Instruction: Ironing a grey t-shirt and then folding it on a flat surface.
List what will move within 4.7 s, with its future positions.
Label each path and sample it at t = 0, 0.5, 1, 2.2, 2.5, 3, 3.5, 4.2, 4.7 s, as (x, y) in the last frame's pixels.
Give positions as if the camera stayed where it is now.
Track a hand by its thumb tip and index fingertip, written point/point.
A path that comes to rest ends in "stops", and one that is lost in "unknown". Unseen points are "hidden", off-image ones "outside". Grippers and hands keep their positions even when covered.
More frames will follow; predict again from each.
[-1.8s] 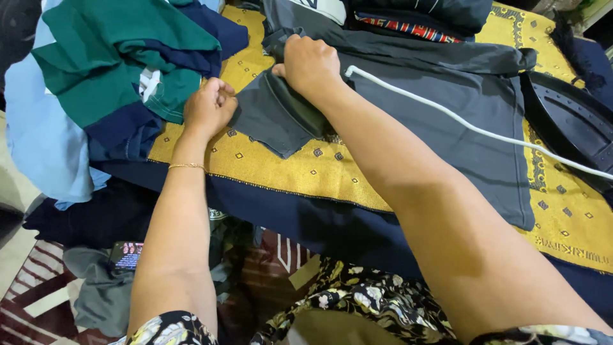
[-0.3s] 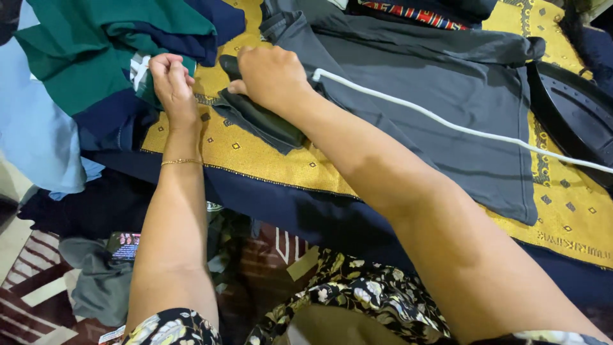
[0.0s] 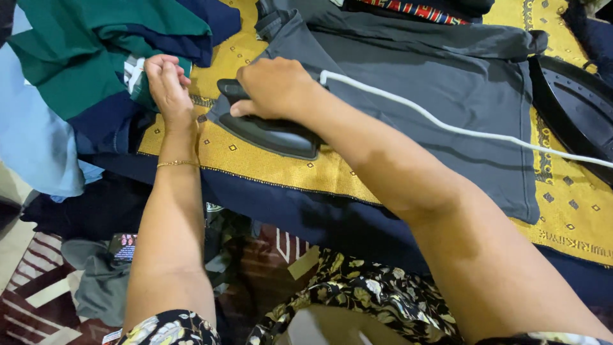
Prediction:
black clothes iron: (272, 125) (292, 103) (304, 104) (373, 105) (429, 95) (348, 101) (305, 80) (479, 109) (524, 158)
grey t-shirt: (407, 107) (407, 107) (407, 107) (386, 144) (360, 113) (369, 132) (390, 100) (366, 100) (374, 96)
left hand: (170, 62)/(174, 60) (239, 87)/(228, 81) (244, 104)/(229, 78) (269, 88)/(239, 64) (230, 82)/(215, 79) (228, 83)/(217, 75) (232, 89)/(224, 81) (228, 80)/(225, 75) (332, 78)/(323, 60)
right hand: (235, 118)/(254, 89) (256, 84)/(283, 62) (273, 82)/(299, 60) (343, 78)/(371, 56) (406, 62)/(441, 50) (314, 82)/(342, 56) (274, 57)/(298, 32) (462, 75)/(503, 64) (502, 133)/(546, 118)

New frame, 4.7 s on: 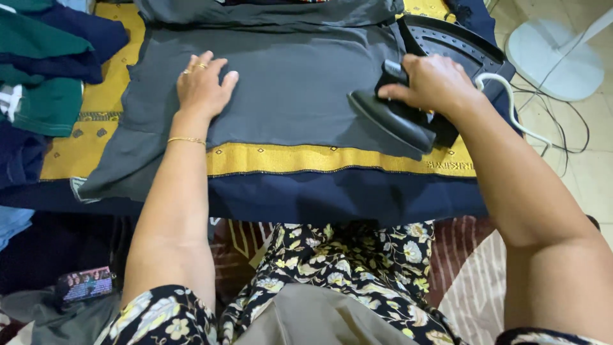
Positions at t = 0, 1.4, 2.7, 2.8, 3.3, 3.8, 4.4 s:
black clothes iron: (404, 113) (382, 95) (461, 62) (459, 62) (464, 63) (461, 69) (480, 57)
left hand: (235, 76)/(224, 61) (238, 88)/(227, 68) (145, 143)/(100, 136) (145, 143)/(105, 147) (132, 154)/(120, 129) (117, 152)/(104, 108) (111, 137)/(122, 130)
right hand: (380, 96)/(413, 76) (357, 81)/(390, 64) (439, 38)/(476, 24) (437, 40)/(474, 28) (437, 38)/(469, 23) (435, 47)/(461, 29) (395, 169)/(396, 146)

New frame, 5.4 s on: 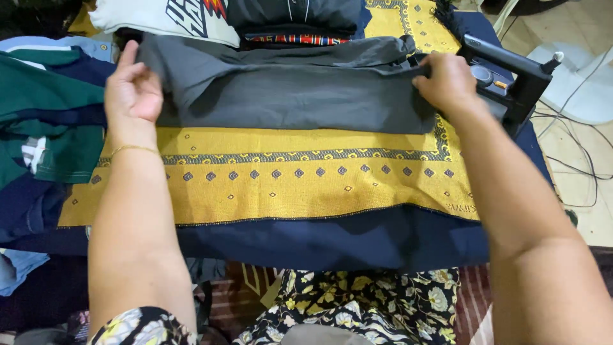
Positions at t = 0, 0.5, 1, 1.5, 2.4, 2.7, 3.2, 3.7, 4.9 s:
grey t-shirt: (292, 88) (289, 85) (290, 85) (286, 131) (281, 129) (280, 127) (279, 130) (277, 130) (300, 137)
left hand: (138, 66)/(128, 42) (158, 110)/(148, 116) (161, 106)/(155, 96) (146, 165)/(151, 166) (141, 135)/(130, 147) (135, 145)/(120, 139) (138, 154)/(121, 135) (163, 138)/(133, 134) (138, 115)/(138, 95)
right hand: (417, 83)/(425, 65) (403, 118)/(436, 118) (401, 110)/(421, 95) (416, 167)/(422, 147) (385, 113)/(395, 101) (404, 117)/(429, 114) (404, 121)/(408, 110) (337, 144)/(331, 121) (212, 118)/(209, 115)

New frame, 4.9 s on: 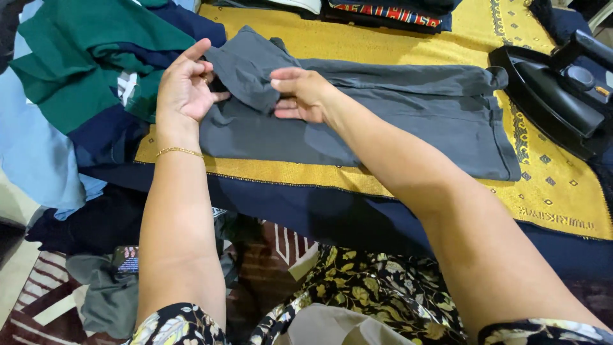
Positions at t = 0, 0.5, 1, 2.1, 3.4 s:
left hand: (202, 64)/(205, 43) (211, 60)/(200, 37) (208, 82)/(204, 85) (226, 101)/(229, 78) (220, 39)/(211, 28)
right hand: (274, 80)/(271, 77) (281, 80)/(282, 69) (277, 112)/(267, 71) (324, 89)/(330, 74) (475, 57)/(480, 58)

